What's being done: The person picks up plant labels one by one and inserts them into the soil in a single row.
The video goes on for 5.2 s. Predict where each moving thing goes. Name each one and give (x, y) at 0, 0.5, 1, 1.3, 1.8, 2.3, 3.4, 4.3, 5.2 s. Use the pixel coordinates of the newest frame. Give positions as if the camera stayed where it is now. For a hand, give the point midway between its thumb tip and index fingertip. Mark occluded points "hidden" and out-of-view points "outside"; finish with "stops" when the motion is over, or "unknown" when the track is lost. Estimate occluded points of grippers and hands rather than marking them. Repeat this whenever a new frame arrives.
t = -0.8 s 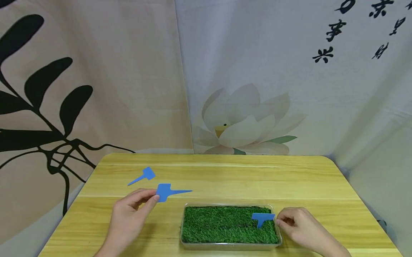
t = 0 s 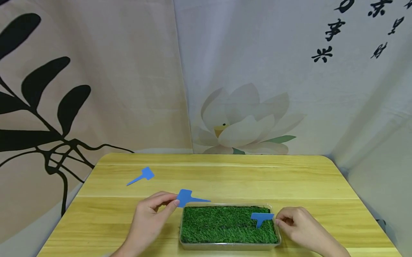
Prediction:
blue T-shaped plant label: (187, 198) (197, 204) (203, 210) (207, 213) (211, 216) (213, 217) (224, 216) (229, 217) (231, 218)
left hand: (177, 201) (187, 205) (194, 209) (199, 212) (204, 215) (207, 216) (219, 213) (226, 214) (229, 216)

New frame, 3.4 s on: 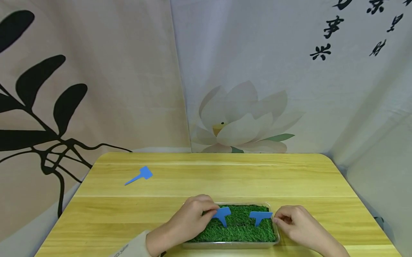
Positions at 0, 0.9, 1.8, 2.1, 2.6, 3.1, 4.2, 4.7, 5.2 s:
left hand: (217, 212) (225, 213) (228, 215) (227, 215) (227, 214) (227, 214) (229, 215) (228, 213) (209, 196)

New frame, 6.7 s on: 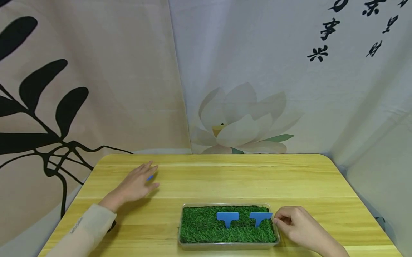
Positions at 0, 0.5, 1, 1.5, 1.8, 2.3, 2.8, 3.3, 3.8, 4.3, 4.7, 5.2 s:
blue T-shaped plant label: (145, 176) (146, 176) (144, 178) (142, 181) (142, 181) (142, 181) (140, 181) (144, 180) (146, 168) (147, 161) (148, 161) (153, 164)
left hand: (156, 175) (149, 176) (144, 178) (141, 179) (138, 178) (140, 180) (136, 177) (140, 176) (139, 165) (137, 161) (139, 162) (143, 165)

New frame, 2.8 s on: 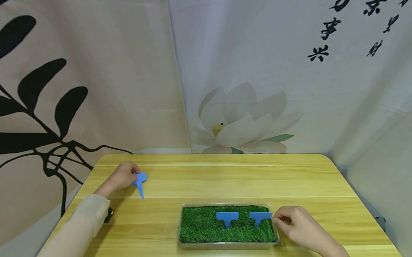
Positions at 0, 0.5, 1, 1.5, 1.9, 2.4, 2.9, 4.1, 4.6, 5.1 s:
blue T-shaped plant label: (140, 181) (143, 180) (145, 168) (147, 161) (148, 161) (153, 164) (162, 168) (180, 186) (188, 197) (192, 206)
left hand: (136, 177) (140, 176) (139, 165) (137, 161) (138, 162) (142, 164) (151, 169) (170, 186) (178, 197) (184, 205)

